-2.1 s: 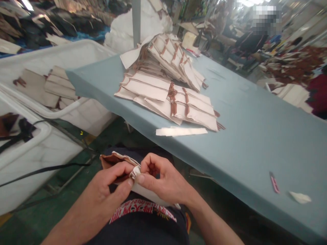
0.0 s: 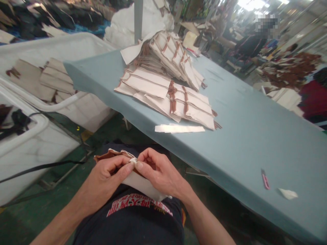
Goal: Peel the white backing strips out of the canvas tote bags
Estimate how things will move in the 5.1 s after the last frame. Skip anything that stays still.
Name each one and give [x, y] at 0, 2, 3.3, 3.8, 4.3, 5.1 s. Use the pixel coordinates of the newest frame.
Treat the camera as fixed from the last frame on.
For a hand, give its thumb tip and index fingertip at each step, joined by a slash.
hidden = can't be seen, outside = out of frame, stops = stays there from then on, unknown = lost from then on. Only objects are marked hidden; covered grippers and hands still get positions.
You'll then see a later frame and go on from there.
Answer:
cream canvas bag with brown lining: [133, 176] [134, 168] [153, 158] [159, 155] [161, 148] [158, 149]
white fabric strip: [180, 128] [180, 128] [187, 126] [190, 126] [191, 125] [182, 118]
left hand: [136, 163]/[133, 177] [127, 149]/[133, 158] [154, 137]/[151, 143] [162, 129]/[156, 131] [167, 124]/[164, 128] [159, 126]/[157, 128]
right hand: [132, 165]/[138, 167] [151, 154]/[151, 153] [165, 123]/[164, 129] [166, 119]/[166, 126] [167, 118]/[167, 126] [183, 111]/[178, 120]

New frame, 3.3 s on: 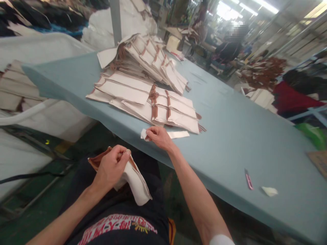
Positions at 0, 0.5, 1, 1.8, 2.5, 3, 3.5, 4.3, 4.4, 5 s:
cream canvas bag with brown lining: [129, 176] [138, 170] [141, 161] [138, 162] [134, 176] [134, 175] [133, 174] [131, 179] [124, 172] [139, 199]
white fabric strip: [168, 135] [170, 134] [171, 134] [161, 127] [167, 128] [184, 129] [182, 130] [174, 136] [158, 136] [157, 168]
left hand: [130, 151]/[128, 157] [141, 141]/[135, 142] [148, 134]/[145, 137] [139, 136]/[137, 137] [148, 144]/[149, 135] [148, 143]/[148, 134] [149, 143]/[149, 134] [143, 156]/[140, 158] [149, 167]/[141, 175] [155, 169]/[162, 167]
right hand: [147, 132]/[145, 139] [146, 127]/[147, 135] [147, 127]/[148, 135] [163, 119]/[159, 127] [175, 114]/[170, 120] [211, 118]/[206, 117] unknown

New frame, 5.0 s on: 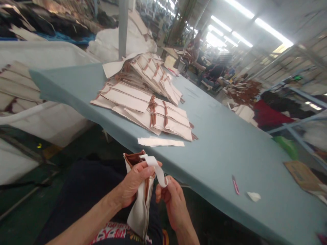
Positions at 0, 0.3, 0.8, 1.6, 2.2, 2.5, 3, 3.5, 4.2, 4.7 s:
cream canvas bag with brown lining: [140, 197] [144, 195] [137, 198] [114, 195] [108, 205] [107, 204] [108, 206] [101, 196] [92, 202] [104, 197]
white fabric strip: [157, 169] [154, 177] [145, 181] [126, 181] [122, 180] [126, 177] [126, 187] [113, 191] [109, 199] [123, 187]
left hand: [156, 168]/[160, 169] [157, 169]/[156, 176] [149, 175]/[149, 180] [134, 192]/[119, 211] [115, 183]/[116, 185] [118, 181]/[111, 192] [118, 186]/[105, 202] [97, 177]/[94, 193] [85, 203]/[79, 223] [104, 177]/[105, 192]
right hand: [166, 176]/[161, 189] [162, 186]/[155, 200] [158, 190]/[155, 201] [122, 179]/[121, 182] [118, 169]/[119, 178] [117, 173]/[119, 183] [118, 181]/[122, 189] [115, 188]/[119, 196] [108, 193]/[114, 202] [117, 185]/[125, 193]

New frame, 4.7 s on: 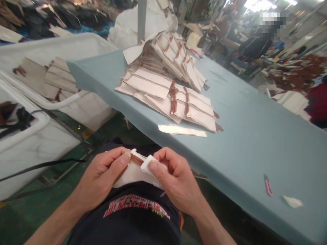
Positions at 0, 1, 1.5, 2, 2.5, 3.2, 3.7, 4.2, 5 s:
cream canvas bag with brown lining: [133, 171] [134, 175] [138, 177] [140, 176] [136, 168] [129, 174] [133, 187] [126, 188] [134, 177]
white fabric strip: [149, 165] [144, 163] [146, 164] [148, 163] [144, 163] [141, 184] [147, 196] [131, 182] [145, 183]
left hand: [131, 155]/[132, 168] [138, 156]/[137, 171] [140, 158]/[138, 172] unknown
right hand: [145, 163]/[151, 171] [140, 161]/[149, 168] [139, 163]/[149, 168] [142, 161]/[149, 167] [138, 164]/[148, 168] [136, 160]/[143, 171] [132, 164]/[142, 174] [125, 169]/[137, 183] [143, 182]/[148, 197]

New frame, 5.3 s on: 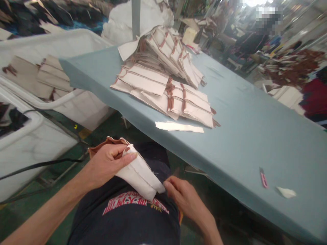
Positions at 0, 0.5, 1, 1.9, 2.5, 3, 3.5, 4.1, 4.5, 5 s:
cream canvas bag with brown lining: [132, 171] [142, 183] [138, 175] [143, 181] [138, 184] [136, 187] [141, 188] stops
white fabric strip: [148, 176] [157, 190] [169, 182] [154, 191] [144, 205] [144, 205] [149, 202] stops
left hand: [139, 156]/[128, 166] [144, 160]/[133, 172] [145, 160]/[135, 175] [142, 163]/[136, 176] [135, 164]/[118, 179] [139, 181]/[125, 185] [145, 186]/[141, 182] [138, 165]/[127, 173] [138, 163]/[137, 168] [140, 162]/[137, 166]
right hand: [164, 180]/[168, 193] [124, 168]/[135, 155] [122, 151]/[118, 139] [130, 150]/[118, 146] [118, 171]/[150, 163] [125, 165]/[147, 167] [131, 157]/[150, 162] [132, 167]/[154, 163] stops

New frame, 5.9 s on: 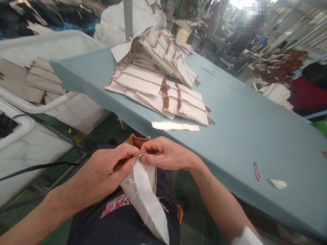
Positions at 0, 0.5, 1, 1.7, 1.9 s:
white fabric strip: [148, 197] [146, 203] [150, 203] [157, 203] [157, 205]
left hand: [134, 157]/[140, 159] [133, 161]/[143, 159] [132, 166]/[144, 164] [135, 166]/[139, 162] [136, 158]/[128, 176]
right hand: [139, 160]/[150, 163] [137, 168]/[144, 167] [144, 148]/[145, 167] [135, 167]/[154, 167] [134, 170]/[153, 169]

